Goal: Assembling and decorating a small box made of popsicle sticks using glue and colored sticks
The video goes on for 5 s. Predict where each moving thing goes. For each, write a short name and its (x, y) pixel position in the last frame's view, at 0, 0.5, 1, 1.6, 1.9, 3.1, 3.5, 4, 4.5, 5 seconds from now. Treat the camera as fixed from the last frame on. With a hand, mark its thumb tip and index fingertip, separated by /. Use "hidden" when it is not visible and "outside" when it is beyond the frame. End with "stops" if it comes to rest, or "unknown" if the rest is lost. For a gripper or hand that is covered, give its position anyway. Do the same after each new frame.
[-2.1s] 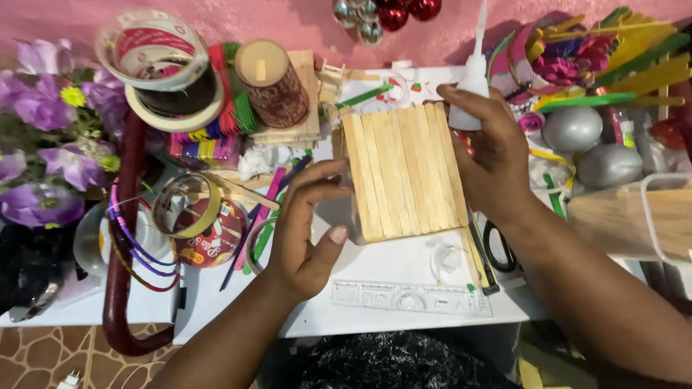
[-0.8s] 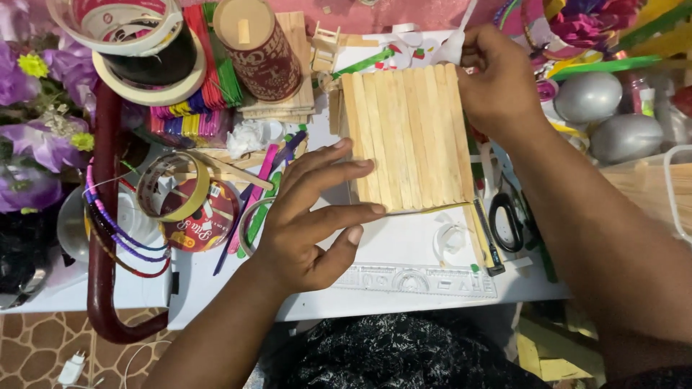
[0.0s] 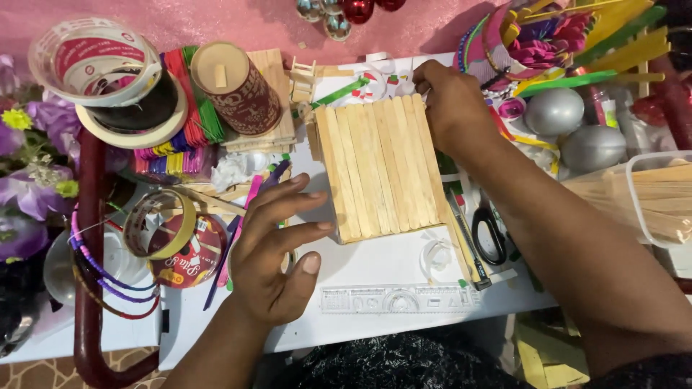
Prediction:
pink popsicle stick: hidden hidden hidden hidden hidden hidden hidden hidden (419, 221) (399, 227)
left hand: (310, 255)/(325, 227) (309, 255)/(322, 229) (305, 254)/(319, 226) (295, 247)/(299, 224) (291, 245)/(296, 221) unknown
right hand: (416, 102)/(415, 82) (406, 107)/(401, 99) (412, 104)/(402, 87) (530, 56)/(544, 41) (531, 44)/(528, 29) unknown

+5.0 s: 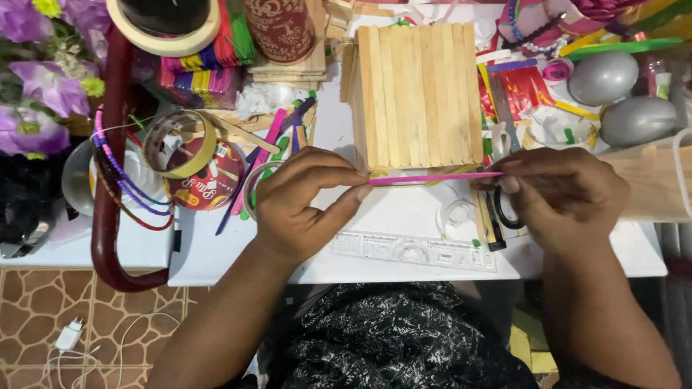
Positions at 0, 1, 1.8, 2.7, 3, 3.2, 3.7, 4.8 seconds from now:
pink popsicle stick: (436, 177) (482, 186) (478, 180) (511, 151) (508, 143) (507, 138) (485, 132) (421, 178)
left hand: (368, 186)/(361, 175) (366, 179)/(367, 170) (367, 173)/(370, 164) (369, 158)/(378, 153) (366, 160)/(379, 153) (366, 161)/(379, 152) (369, 157)/(371, 149) (360, 180)/(355, 175)
right hand: (505, 183)/(516, 171) (491, 173)/(495, 165) (489, 166)/(492, 159) (494, 145)/(487, 140) (494, 144)/(491, 140) (492, 144)/(493, 137) (487, 143)/(495, 137) (452, 176)/(450, 171)

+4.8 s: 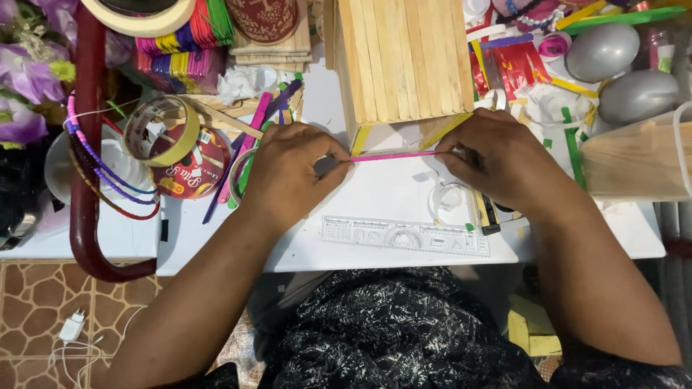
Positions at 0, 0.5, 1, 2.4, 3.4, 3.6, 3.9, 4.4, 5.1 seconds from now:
popsicle stick box with yellow trim: (403, 65) (403, 65) (403, 65) (403, 65) (415, 89) (417, 93) (426, 95) (435, 95) (398, 77)
pink popsicle stick: (394, 156) (399, 168) (412, 195) stops
left hand: (348, 165)/(342, 160) (351, 164)/(341, 158) (349, 156)/(340, 152) (370, 92)/(405, 36) (344, 58)/outside (347, 65)/outside (344, 83)/(334, 8) (344, 87)/(341, 39) (311, 43)/(321, 13)
right hand: (442, 159)/(441, 154) (439, 164)/(438, 157) (432, 148)/(434, 140) (512, 82)/(453, 45) (524, 75)/(505, 37) (532, 63)/(506, 34) (537, 49)/(508, 30) (536, 44)/(507, 29) (525, 67)/(506, 34)

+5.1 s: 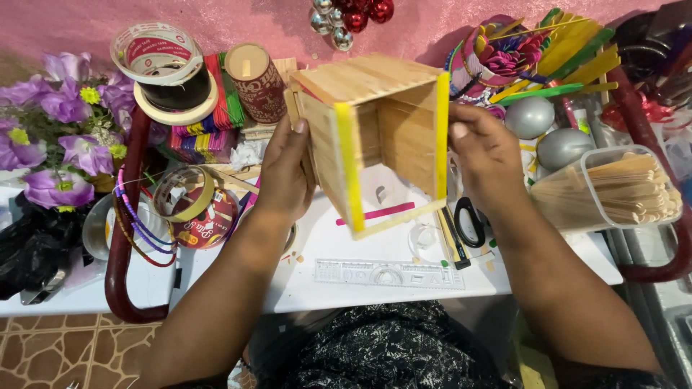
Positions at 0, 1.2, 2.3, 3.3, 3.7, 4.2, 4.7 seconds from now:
popsicle stick box with yellow trim: (371, 143) (389, 130) (379, 158) stops
left hand: (301, 122)/(309, 102) (317, 147)/(340, 110) (315, 132)/(317, 133) (336, 172)/(368, 132) (333, 194)/(377, 149) (343, 225)/(384, 162) (368, 207)/(381, 170)
right hand: (462, 130)/(446, 109) (436, 138)/(426, 127) (412, 147)/(407, 136) (441, 155)/(410, 121) (445, 164)/(402, 131) (450, 160)/(417, 113) (430, 137)/(424, 104)

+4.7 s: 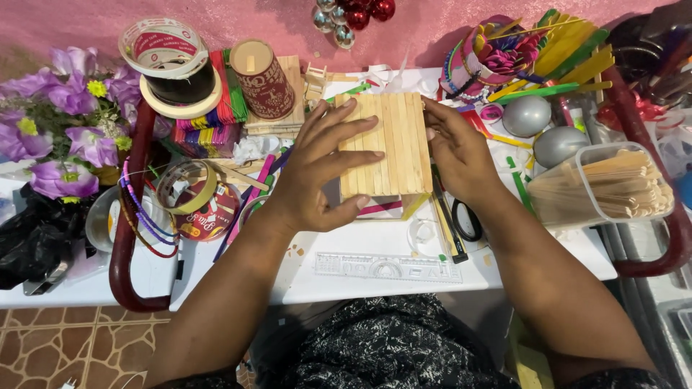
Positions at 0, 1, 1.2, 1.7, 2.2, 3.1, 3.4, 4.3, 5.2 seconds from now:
popsicle stick box with yellow trim: (383, 153) (403, 136) (409, 135) (407, 133) (409, 105) (403, 135) (399, 138) (298, 115) (362, 134)
left hand: (367, 197)/(381, 161) (313, 149)/(324, 90) (338, 139)/(334, 97) (343, 137)/(344, 115) (339, 141)/(327, 97) (339, 135)/(335, 106) (337, 134)/(340, 112) (308, 117)/(303, 95) (314, 128)/(314, 111)
right hand: (429, 131)/(423, 99) (423, 141)/(429, 115) (423, 146)/(432, 115) (423, 142)/(434, 108) (431, 134)/(443, 91) (419, 158)/(430, 115) (418, 149)/(428, 112) (423, 141)/(417, 128) (412, 176)/(411, 160)

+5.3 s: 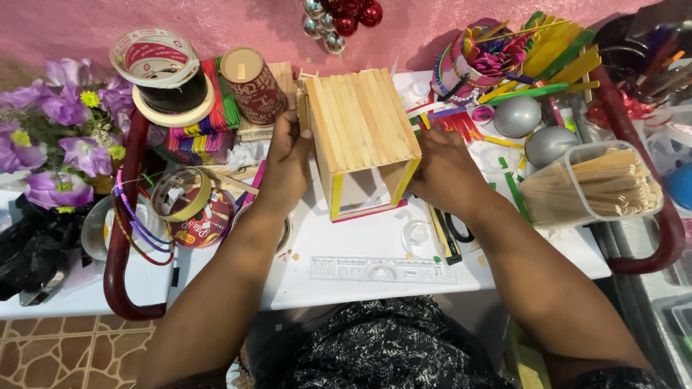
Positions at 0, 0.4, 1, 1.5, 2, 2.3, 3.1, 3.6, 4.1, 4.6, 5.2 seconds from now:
popsicle stick box with yellow trim: (360, 138) (353, 133) (358, 138) (356, 134) (355, 136) (355, 136) (355, 136) (358, 135) (367, 132) (359, 127) (356, 104)
red popsicle stick: hidden hidden hidden hidden hidden hidden (382, 197) (373, 194) (381, 175) (376, 152) (374, 153)
left hand: (310, 134)/(311, 119) (307, 129)/(309, 114) (309, 127)/(301, 120) (307, 133)/(308, 117) (299, 131)/(303, 102) (306, 149)/(326, 117) (291, 163)/(324, 115) (317, 181)/(320, 113) (332, 196)/(304, 103) (327, 177)/(308, 101) (331, 177)/(321, 112)
right hand: (406, 179)/(404, 156) (406, 173)/(397, 150) (404, 165)/(392, 146) (413, 152)/(397, 121) (480, 57)/(480, 45) (507, 38)/(502, 49) (431, 189)/(433, 185) (413, 187)/(413, 182) (432, 166)/(432, 163) (428, 136)/(431, 136) (426, 139)/(429, 142)

